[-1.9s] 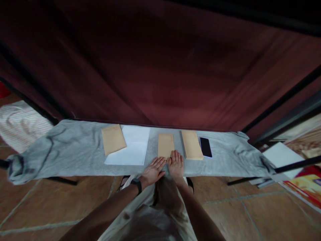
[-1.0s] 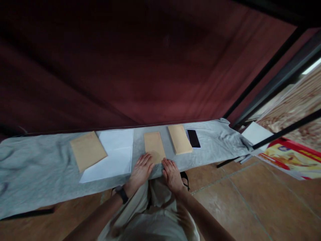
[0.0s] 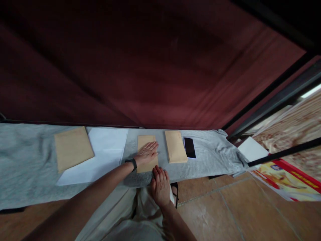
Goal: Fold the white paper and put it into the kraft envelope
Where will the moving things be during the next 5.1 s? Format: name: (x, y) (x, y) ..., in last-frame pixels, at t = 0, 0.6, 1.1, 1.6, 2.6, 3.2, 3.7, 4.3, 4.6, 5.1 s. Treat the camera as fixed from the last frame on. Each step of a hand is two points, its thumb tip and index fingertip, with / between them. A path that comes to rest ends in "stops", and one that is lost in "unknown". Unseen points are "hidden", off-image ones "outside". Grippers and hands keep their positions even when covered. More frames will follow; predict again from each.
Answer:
left hand: (157, 154)/(158, 146) (155, 183)/(157, 168) (142, 172)/(149, 168) (143, 171)/(147, 167) (148, 182)/(151, 170) (148, 183)/(151, 169) (152, 155)/(155, 146) (156, 151)/(159, 143) (153, 163)/(158, 154) (148, 183)/(151, 168)
right hand: (156, 180)/(153, 169) (155, 183)/(154, 172) (155, 174)/(153, 167) (154, 170)/(151, 163) (146, 142)/(148, 136) (149, 158)/(152, 149) (153, 169)/(151, 160) (155, 170)/(151, 165) (156, 169)/(152, 168) (153, 172)/(149, 166)

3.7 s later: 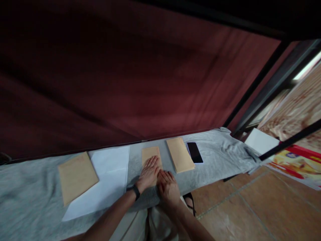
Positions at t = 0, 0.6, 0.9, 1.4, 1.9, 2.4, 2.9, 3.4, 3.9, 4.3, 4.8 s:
kraft paper envelope: (152, 165) (152, 165) (152, 165) (152, 165) (152, 165) (151, 163) (149, 153) (151, 166) (154, 165) stops
left hand: (158, 168)/(159, 158) (161, 162)/(162, 154) (160, 176)/(163, 166) (158, 199)/(159, 183) (154, 204)/(151, 188) (155, 187)/(157, 178) (145, 169)/(145, 172) (151, 185)/(154, 190) (160, 196)/(159, 181) (153, 196)/(157, 181) (158, 184)/(158, 170)
right hand: (160, 184)/(157, 174) (162, 184)/(158, 179) (164, 183)/(159, 182) (160, 187)/(156, 180) (166, 192)/(161, 183) (164, 177)/(161, 173) (159, 174)/(157, 173) (159, 179)/(159, 176) (164, 178)/(165, 171) (153, 193)/(153, 180) (162, 191)/(162, 178)

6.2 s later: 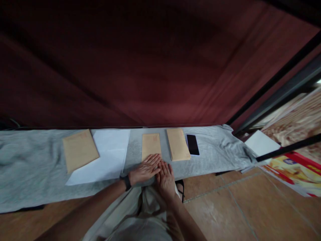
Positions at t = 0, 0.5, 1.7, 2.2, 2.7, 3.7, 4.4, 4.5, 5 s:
left hand: (158, 170)/(162, 159) (153, 183)/(153, 167) (154, 183)/(154, 168) (150, 182)/(155, 166) (152, 184)/(150, 168) (151, 181)/(152, 166) (146, 181)/(150, 166) (148, 181)/(150, 166) (152, 160)/(154, 151)
right hand: (158, 173)/(158, 163) (159, 176)/(160, 164) (158, 178)/(159, 167) (152, 180)/(153, 167) (158, 177)/(158, 166) (157, 176)/(158, 165) (152, 175)/(152, 165) (153, 175)/(154, 165) (154, 175)/(155, 164)

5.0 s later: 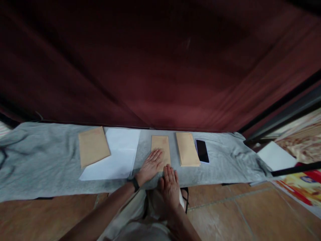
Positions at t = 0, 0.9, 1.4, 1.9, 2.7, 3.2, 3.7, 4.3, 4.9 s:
kraft paper envelope: (160, 153) (160, 153) (160, 153) (160, 153) (161, 152) (164, 147) (160, 150) (161, 156) (162, 154)
left hand: (162, 163)/(163, 153) (167, 157)/(169, 149) (165, 186)/(166, 170) (159, 187)/(159, 171) (155, 168)/(154, 161) (160, 163)/(161, 162) (164, 171)/(162, 170) (158, 169)/(153, 167) (156, 164)/(158, 160)
right hand: (163, 179)/(165, 168) (164, 178)/(165, 167) (166, 181)/(167, 169) (163, 180)/(162, 170) (168, 180)/(168, 170) (173, 166)/(170, 162) (169, 169)/(170, 170) (170, 168)/(172, 166) (167, 179)/(167, 168)

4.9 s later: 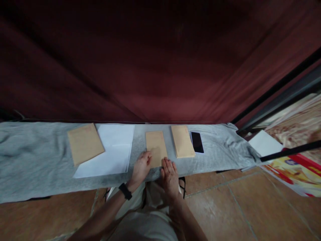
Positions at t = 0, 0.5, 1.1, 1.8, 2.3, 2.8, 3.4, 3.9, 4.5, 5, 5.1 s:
left hand: (151, 158)/(153, 154) (161, 143)/(162, 135) (164, 148)/(165, 140) (165, 156)/(168, 148) (166, 162)/(170, 154) (164, 171)/(170, 162) (153, 173)/(159, 167) (149, 169)/(157, 165) (158, 179)/(159, 169) (159, 181)/(161, 166) (159, 181)/(161, 165)
right hand: (163, 171)/(162, 161) (163, 170)/(162, 160) (163, 170)/(162, 160) (164, 170)/(163, 164) (166, 170)/(163, 166) (166, 172)/(164, 167) (166, 171)/(163, 165) (167, 170)/(163, 165) (149, 160)/(147, 152) (152, 142)/(152, 136) (152, 141)/(155, 134)

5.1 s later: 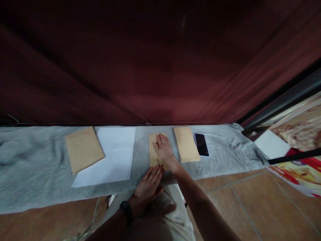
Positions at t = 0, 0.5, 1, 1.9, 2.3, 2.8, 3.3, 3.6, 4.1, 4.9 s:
kraft paper envelope: (160, 151) (160, 151) (160, 151) (160, 151) (160, 151) (160, 151) (158, 151) (158, 153) (158, 144) (156, 155)
left hand: (163, 187)/(165, 170) (163, 186)/(165, 170) (163, 186)/(164, 170) (159, 186)/(160, 171) (163, 185)/(168, 172) (160, 180)/(163, 171) (161, 170)/(166, 165) (163, 173)/(166, 172) (161, 162)/(165, 159) (156, 176)/(154, 179)
right hand: (155, 144)/(157, 136) (159, 146)/(164, 138) (163, 158)/(167, 149) (168, 180)/(168, 169) (169, 181)/(168, 170) (172, 170)/(171, 165) (169, 168)/(164, 167) (169, 170)/(166, 170) (174, 170)/(174, 166) (164, 166)/(164, 166)

